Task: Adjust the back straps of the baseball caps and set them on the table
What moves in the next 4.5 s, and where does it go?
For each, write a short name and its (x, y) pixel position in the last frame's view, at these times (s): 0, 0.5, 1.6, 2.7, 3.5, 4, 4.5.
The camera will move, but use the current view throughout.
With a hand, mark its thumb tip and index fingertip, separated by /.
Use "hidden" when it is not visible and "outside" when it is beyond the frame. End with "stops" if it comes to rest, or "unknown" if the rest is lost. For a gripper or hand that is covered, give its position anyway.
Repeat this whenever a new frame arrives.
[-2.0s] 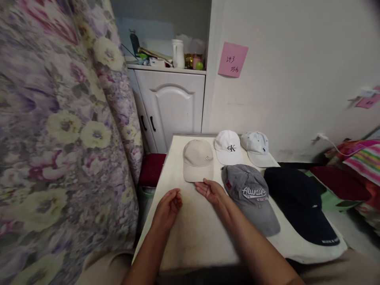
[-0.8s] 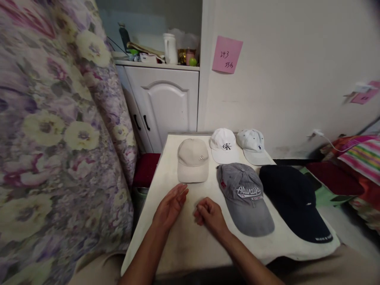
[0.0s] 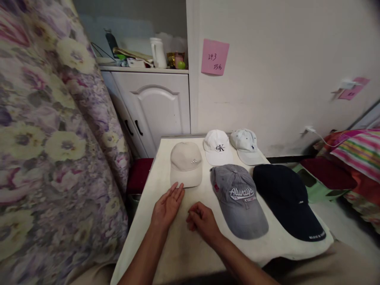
left hand: (172, 192)/(175, 182) (172, 193)/(174, 183) (181, 195)/(184, 193) (233, 235)/(231, 205) (223, 238)/(229, 209) (220, 239)/(227, 213) (219, 237)/(225, 227)
right hand: (190, 214)/(190, 214) (190, 213)/(190, 215) (193, 232)/(190, 231) (265, 244)/(254, 234) (252, 256)/(240, 247) (234, 272)/(228, 270) (230, 274)/(223, 274)

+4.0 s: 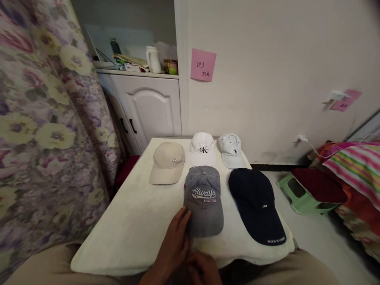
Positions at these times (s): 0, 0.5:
left hand: (182, 236)/(190, 213) (179, 234)/(186, 225)

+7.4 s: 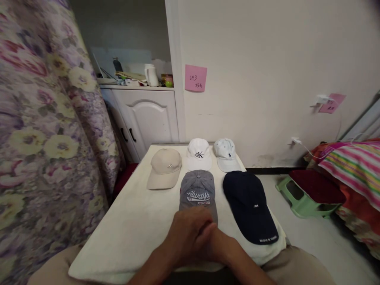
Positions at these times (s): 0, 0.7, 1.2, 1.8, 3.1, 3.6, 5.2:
beige baseball cap: (165, 169) (165, 169) (165, 169) (165, 169) (165, 169) (165, 169) (151, 187)
left hand: (214, 225)/(213, 230) (200, 203)/(186, 177) (189, 200)/(172, 171) (181, 196)/(169, 169) (181, 197)/(171, 172) (166, 205)/(165, 202) (149, 222)/(148, 204)
right hand: (189, 242)/(177, 236) (205, 203)/(217, 173) (217, 194)/(235, 167) (220, 191)/(233, 165) (217, 192)/(227, 168) (157, 273)/(166, 264) (174, 233)/(174, 226)

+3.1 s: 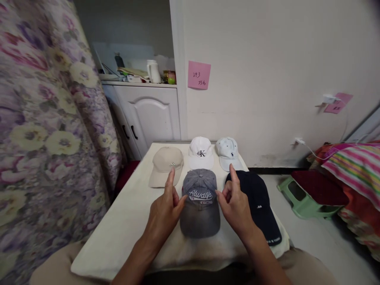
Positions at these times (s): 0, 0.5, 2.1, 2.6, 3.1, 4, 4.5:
beige baseball cap: (167, 165) (167, 165) (153, 185) (160, 238) (162, 260) (159, 277) (175, 276)
left hand: (183, 196)/(173, 170) (168, 203)/(167, 200) (150, 220)/(150, 202) unknown
right hand: (221, 192)/(231, 167) (159, 271)/(168, 263) (177, 232)/(177, 225) (212, 212)/(198, 206) (195, 237)/(196, 237) (191, 232)/(187, 227) (188, 243)/(188, 230)

